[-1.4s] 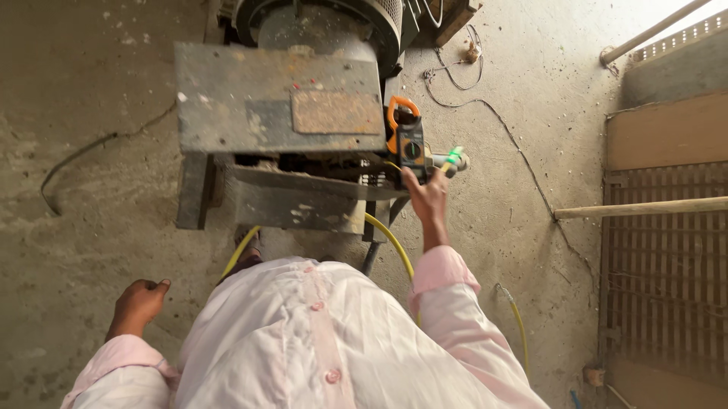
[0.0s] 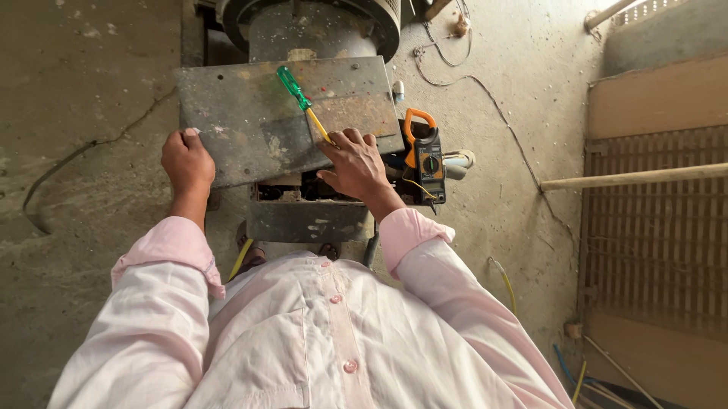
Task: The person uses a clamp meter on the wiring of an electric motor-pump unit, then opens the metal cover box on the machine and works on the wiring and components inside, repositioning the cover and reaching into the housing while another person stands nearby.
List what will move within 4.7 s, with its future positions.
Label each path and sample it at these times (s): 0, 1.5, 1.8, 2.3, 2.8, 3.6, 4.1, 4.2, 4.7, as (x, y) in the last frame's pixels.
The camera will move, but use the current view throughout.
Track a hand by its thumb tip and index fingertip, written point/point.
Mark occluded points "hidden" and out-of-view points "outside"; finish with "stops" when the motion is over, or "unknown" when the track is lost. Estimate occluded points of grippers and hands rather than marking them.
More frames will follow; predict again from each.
orange and black clamp meter: (425, 157) (425, 157) (425, 157) (425, 157) (425, 157) (597, 175) (726, 264) outside (666, 163)
thin yellow test lead: (419, 186) (419, 186) (419, 186) (419, 186) (419, 186) (491, 193) (511, 223) (521, 233) (403, 230)
thin black test lead: hidden hidden hidden hidden hidden hidden (530, 249) (536, 246) (401, 251)
left hand: (190, 120)/(193, 131) (288, 247)/(271, 235) (334, 211)/(320, 195) (299, 236)/(282, 224) (276, 254)/(260, 244) (492, 181)/(494, 193) (481, 166)/(474, 163) (468, 168)/(460, 158) (270, 297)/(272, 290)
right hand: (322, 176)/(321, 145) (416, 161)/(409, 154) (417, 161)/(411, 152) (414, 162)/(417, 153) (423, 166)/(439, 153) (522, 195)/(579, 173) (635, 280)/(674, 251) (670, 287)/(705, 262) (612, 185)/(635, 144)

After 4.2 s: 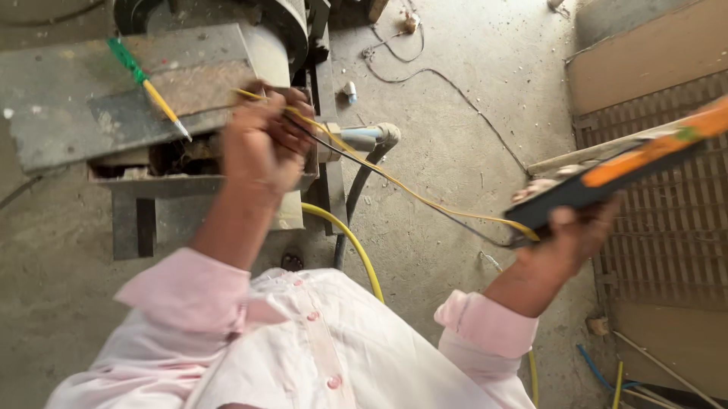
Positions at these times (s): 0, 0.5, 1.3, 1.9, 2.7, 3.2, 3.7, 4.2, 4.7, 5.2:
orange and black clamp meter: (626, 168) (488, 39) (213, 52) (220, 70) stops
thin yellow test lead: (387, 177) (218, 183) (160, 224) (194, 178) (239, 190) (261, 180) (261, 179) (261, 179) (263, 180) (253, 181)
thin black test lead: (398, 186) (201, 203) (168, 209) (101, 246) (151, 294) (236, 229) (235, 234) (231, 236) (240, 220) (238, 210)
left hand: (278, 99)/(264, 87) outside outside (32, 210)/(66, 220) outside (197, 205)/(197, 184) (203, 220)/(209, 205) (222, 220)/(217, 219) (229, 227)/(223, 228) (234, 221)/(228, 223)
right hand: (553, 205)/(604, 170) (456, 92)/(480, 41) (224, 92)/(248, 54) (129, 237)/(136, 230) (308, 172)/(300, 159) (282, 217)/(285, 218) (284, 220)/(291, 220) (285, 224)/(290, 224) (276, 239)/(280, 229) (244, 236)/(243, 223)

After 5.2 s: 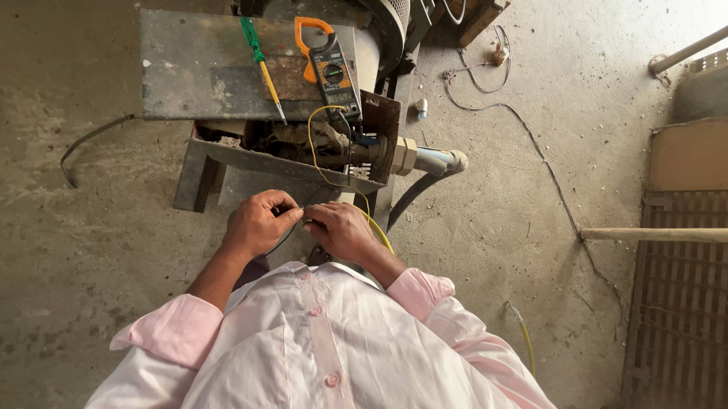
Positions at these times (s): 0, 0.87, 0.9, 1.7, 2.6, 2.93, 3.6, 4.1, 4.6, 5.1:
thin yellow test lead: (324, 178) (318, 177) (319, 179) (306, 190) (301, 189) (301, 189) (302, 188) (298, 186) stops
thin black test lead: (305, 202) (290, 211) (291, 210) (271, 200) (277, 194) (277, 197) stops
left hand: (299, 212)/(293, 212) (254, 171)/(251, 172) (248, 168)/(245, 168) (220, 156)/(219, 148) (242, 172)/(243, 173) (242, 171)/(242, 172) (243, 171)/(244, 168) stops
right hand: (305, 229)/(307, 217) (376, 181)/(368, 174) (379, 180)/(372, 174) (368, 182)/(367, 181) (364, 182)/(364, 180) (365, 186)/(363, 180) (385, 194)/(382, 183) (380, 201)/(378, 184) stops

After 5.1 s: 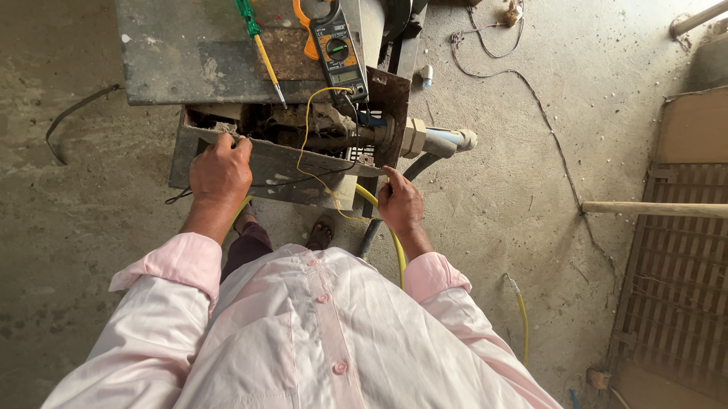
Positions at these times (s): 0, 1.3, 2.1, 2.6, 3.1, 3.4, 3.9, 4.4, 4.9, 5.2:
grey metal cover plate: (242, 48) (242, 48) (242, 48) (242, 48) (242, 48) (242, 48) (242, 48) (225, 40) (236, 48) (235, 50)
thin yellow test lead: (299, 168) (300, 171) (300, 169) (300, 168) (301, 167) (300, 166) (305, 119) (363, 143) stops
thin black test lead: (284, 183) (318, 178) (305, 180) (294, 181) (287, 181) (284, 183) (300, 155) (332, 184) stops
left hand: (241, 154)/(242, 148) (281, 164)/(283, 157) (263, 166)/(262, 160) (247, 151)/(248, 137) (218, 145)/(222, 132) (217, 147)/(222, 130) (297, 138)/(293, 135) (133, 57)/(116, 51) (156, 42)/(159, 53) (158, 45)/(146, 52)
right hand: (387, 184)/(385, 167) (388, 185)/(386, 166) (389, 183)/(387, 166) (389, 183)/(387, 167) (388, 180)/(386, 163) (388, 178)/(386, 163) (314, 181)/(320, 162) (337, 77)/(373, 70) (329, 87)/(370, 71) (329, 90)/(369, 76)

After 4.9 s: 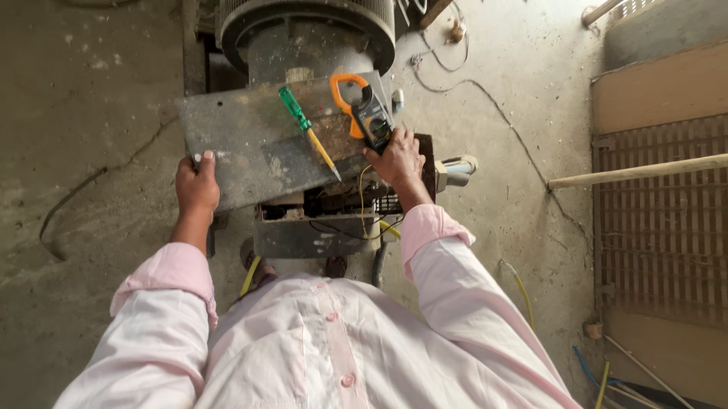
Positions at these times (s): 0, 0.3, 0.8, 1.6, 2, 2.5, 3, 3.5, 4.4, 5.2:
orange and black clamp meter: (366, 114) (367, 114) (441, 132) (430, 145) (431, 142) (430, 142) (430, 143) (416, 131) (361, 107) (369, 108)
thin yellow test lead: (363, 210) (363, 210) (363, 210) (363, 210) (363, 210) (363, 210) (363, 210) (363, 210) hidden (462, 142)
left hand: (211, 147)/(207, 152) (211, 148)/(194, 154) (311, 188)/(289, 160) (305, 191)/(287, 174) (308, 187)/(289, 174) (308, 188)/(290, 173) (307, 187)/(290, 171) (308, 188)/(291, 171) (310, 184)/(295, 161) (307, 182)/(293, 160)
right hand: (366, 152)/(396, 131) (365, 154)/(395, 135) (427, 162)/(452, 161) (417, 175)/(445, 164) (419, 179)/(445, 165) (420, 179)/(444, 165) (419, 180)/(444, 165) (410, 170)/(435, 144) (363, 145)/(389, 119) (386, 171)/(398, 152)

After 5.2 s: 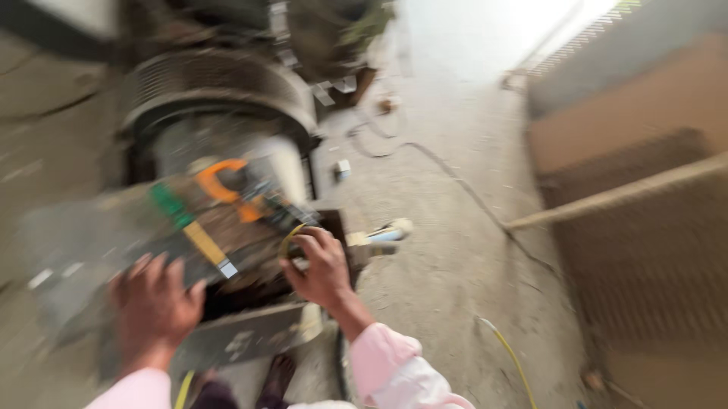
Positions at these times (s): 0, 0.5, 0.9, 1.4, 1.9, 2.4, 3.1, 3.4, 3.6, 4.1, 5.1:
orange and black clamp meter: (259, 195) (259, 195) (257, 189) (337, 193) (334, 208) (306, 203) (296, 204) (279, 194) (262, 193) (327, 209) (340, 237)
green and yellow screwdriver: (193, 231) (193, 231) (193, 231) (193, 231) (178, 243) (96, 220) (21, 210) (23, 196) outside outside (152, 248)
grey metal cover plate: (159, 252) (159, 252) (159, 252) (159, 252) (159, 252) (159, 252) (163, 239) (157, 232) (137, 229) (154, 232) (144, 231)
thin yellow test lead: (287, 241) (50, 320) stops
left hand: (199, 284)/(177, 262) (201, 280)/(178, 258) (204, 278)/(182, 257) (143, 266)/(126, 241) (184, 232)/(195, 226) (97, 238)/(86, 229) (71, 251)/(78, 241) (64, 237)/(76, 235) (44, 236)/(53, 229) (6, 235)/(34, 240) (152, 265)/(136, 254)
right hand: (285, 260)/(296, 238) (264, 259)/(272, 238) (280, 226)/(298, 193) (343, 239)/(358, 219) (335, 255)/(359, 231) (306, 248)/(335, 221) (295, 243)/(318, 220) (276, 231)/(296, 214) (267, 230)/(298, 208) (330, 252)/(355, 226) (338, 275)/(366, 257)

